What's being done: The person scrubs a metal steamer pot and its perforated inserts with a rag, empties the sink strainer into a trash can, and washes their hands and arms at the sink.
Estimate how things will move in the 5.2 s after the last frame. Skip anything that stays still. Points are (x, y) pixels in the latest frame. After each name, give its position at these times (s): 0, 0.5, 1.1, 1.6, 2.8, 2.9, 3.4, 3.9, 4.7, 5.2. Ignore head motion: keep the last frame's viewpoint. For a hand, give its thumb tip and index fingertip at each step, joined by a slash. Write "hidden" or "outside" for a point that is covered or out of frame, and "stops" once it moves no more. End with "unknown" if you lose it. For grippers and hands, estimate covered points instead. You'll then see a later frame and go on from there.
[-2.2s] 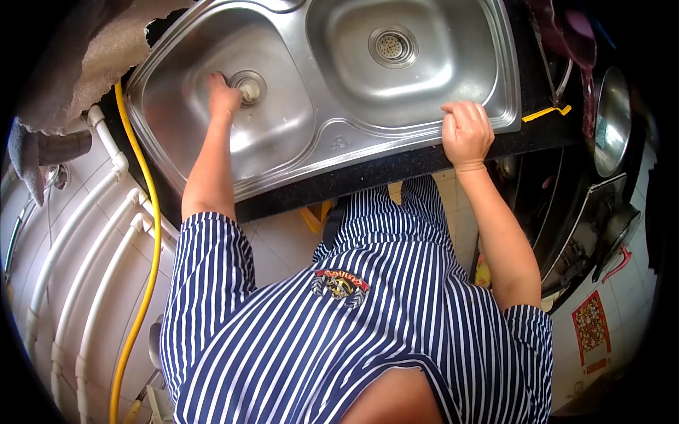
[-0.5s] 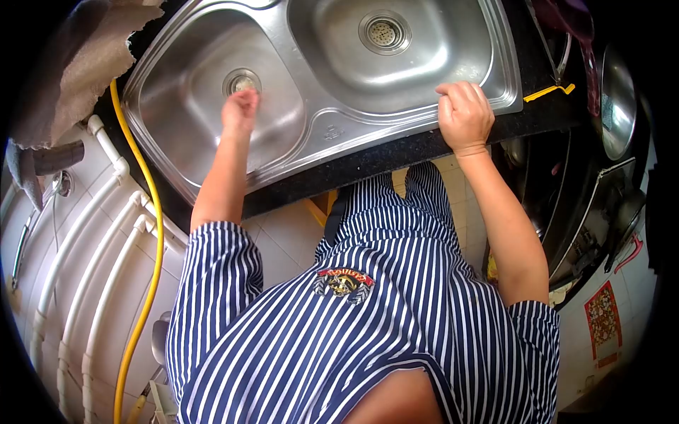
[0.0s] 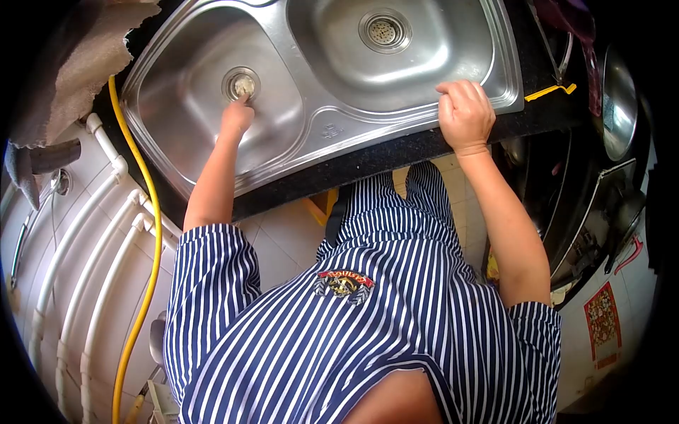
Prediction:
small metal sink strainer: (243, 85) (243, 85) (241, 84) (211, 81) (322, 46) (359, 37) (571, 188) (522, 322) (486, 312) (472, 283)
left hand: (243, 105)/(244, 95) (258, 100)/(258, 100) (249, 88)/(250, 96) (205, 83)/(215, 87) (341, 41)/(340, 43) (390, 33)/(385, 35) (578, 203)/(568, 194) (523, 325)/(522, 321) (515, 307)/(515, 309) (519, 305)/(516, 305)
right hand: (450, 95)/(443, 91) (450, 95)/(443, 92) (451, 93)/(443, 90) (460, 101)/(452, 94) (434, 297)/(433, 293) (433, 297)/(432, 293) (440, 308)/(440, 304) (496, 326)/(497, 320) (486, 316)/(487, 310) (473, 282)/(474, 282)

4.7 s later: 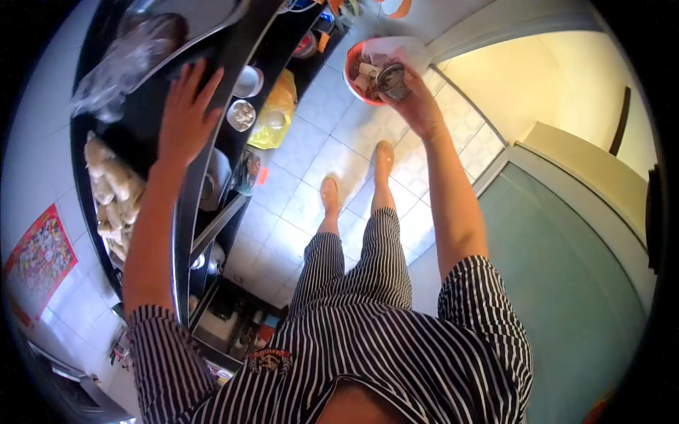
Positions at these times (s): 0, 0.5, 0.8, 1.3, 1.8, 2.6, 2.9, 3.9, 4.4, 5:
small metal sink strainer: (393, 81) (395, 68) (393, 67) (387, 76) (401, 72) (208, 362) (205, 365) (261, 340) (260, 336) (257, 344)
stainless steel bowl: (168, 337) (168, 337) (168, 337) (168, 337) (168, 337) (168, 337) (168, 337) (168, 337) (168, 337) (160, 325)
left hand: (213, 104)/(223, 74) (195, 117)/(213, 104) (197, 116)/(210, 107) (195, 120)/(210, 109) (205, 108)/(228, 88) (223, 372)/(217, 372) (212, 367)/(211, 367) (263, 340)/(264, 339) (261, 336)/(261, 333) (262, 344)/(262, 343)
right hand: (405, 74)/(393, 62) (389, 69)/(393, 59) (388, 76)/(389, 66) (384, 88)/(380, 77) (418, 74)/(402, 60) (206, 356)/(199, 346) (190, 364)/(190, 356) (203, 348)/(204, 345) (187, 341)/(188, 339) (166, 319)/(167, 319)

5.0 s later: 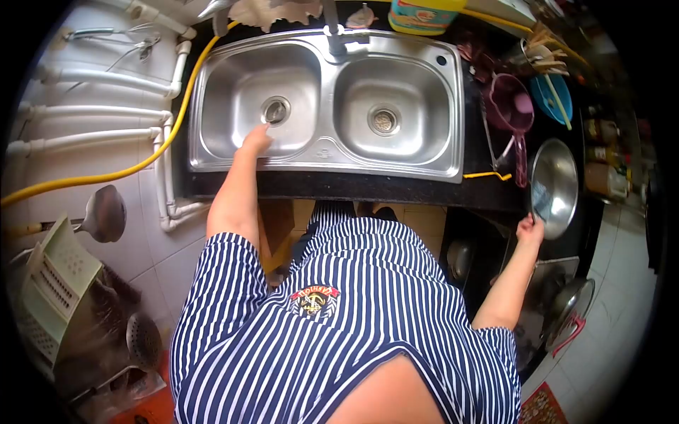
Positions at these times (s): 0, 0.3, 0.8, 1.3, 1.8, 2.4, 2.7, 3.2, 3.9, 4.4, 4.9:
stainless steel bowl: (554, 189) (574, 218) (409, 118) (260, 100) stops
left hand: (272, 137)/(268, 123) (287, 126)/(281, 111) (248, 98)/(247, 98) (222, 121)/(221, 110) (293, 69)/(307, 56) outside outside (368, 7)/(401, 6) (415, 41)/(439, 39) outside/(436, 19) (435, 21)/(447, 32)
right hand: (533, 213)/(531, 213) (544, 246)/(540, 247) (444, 175)/(438, 180) (310, 82)/(306, 94) outside outside outside (388, 39)/(397, 8) (439, 35)/(426, 37) (374, 48)/(375, 52) (416, 12)/(411, 21)

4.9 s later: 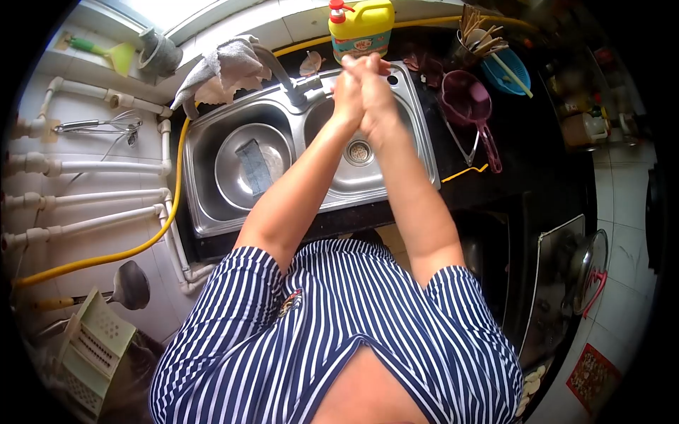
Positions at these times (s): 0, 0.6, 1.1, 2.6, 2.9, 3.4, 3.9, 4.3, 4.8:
metal faucet lever: (319, 85) (319, 85) (319, 85) (312, 80) (310, 82) (307, 71) (269, 75) stops
left hand: (367, 61)/(382, 66) (403, 165)/(380, 166) (364, 132)/(374, 135) (242, 169)/(242, 176) (237, 170)/(236, 171) (229, 155)/(228, 150) (206, 135)/(217, 123) (229, 132)/(230, 140) (215, 144)/(221, 130)
right hand: (347, 62)/(347, 70) (299, 137)/(297, 121) (321, 119)/(321, 140) (301, 57)/(316, 61) (306, 55)/(316, 63) (319, 52)/(326, 65) (211, 130)/(206, 130) (207, 159)/(213, 156) (223, 152)/(221, 149)

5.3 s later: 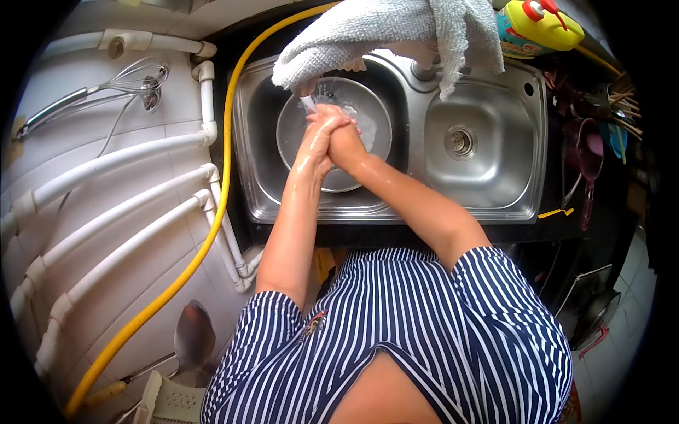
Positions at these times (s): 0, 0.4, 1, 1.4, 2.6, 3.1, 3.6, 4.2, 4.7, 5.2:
left hand: (345, 116)/(346, 114) (315, 91)/(309, 112) (344, 98)/(345, 104) (361, 103)/(353, 105) (321, 95)/(335, 101) (337, 90)/(330, 100) (349, 104)/(348, 104) (343, 76)/(339, 84) (316, 90)/(332, 94) (325, 102)/(333, 97)
right hand: (318, 128)/(313, 121) (326, 138)/(316, 127) (304, 177)/(300, 172) (311, 137)/(306, 132) (307, 104)/(308, 109) (311, 117)/(306, 128) (318, 112)/(308, 126) (295, 110)/(285, 125) (306, 91)/(302, 105) (236, 62)/(250, 78)

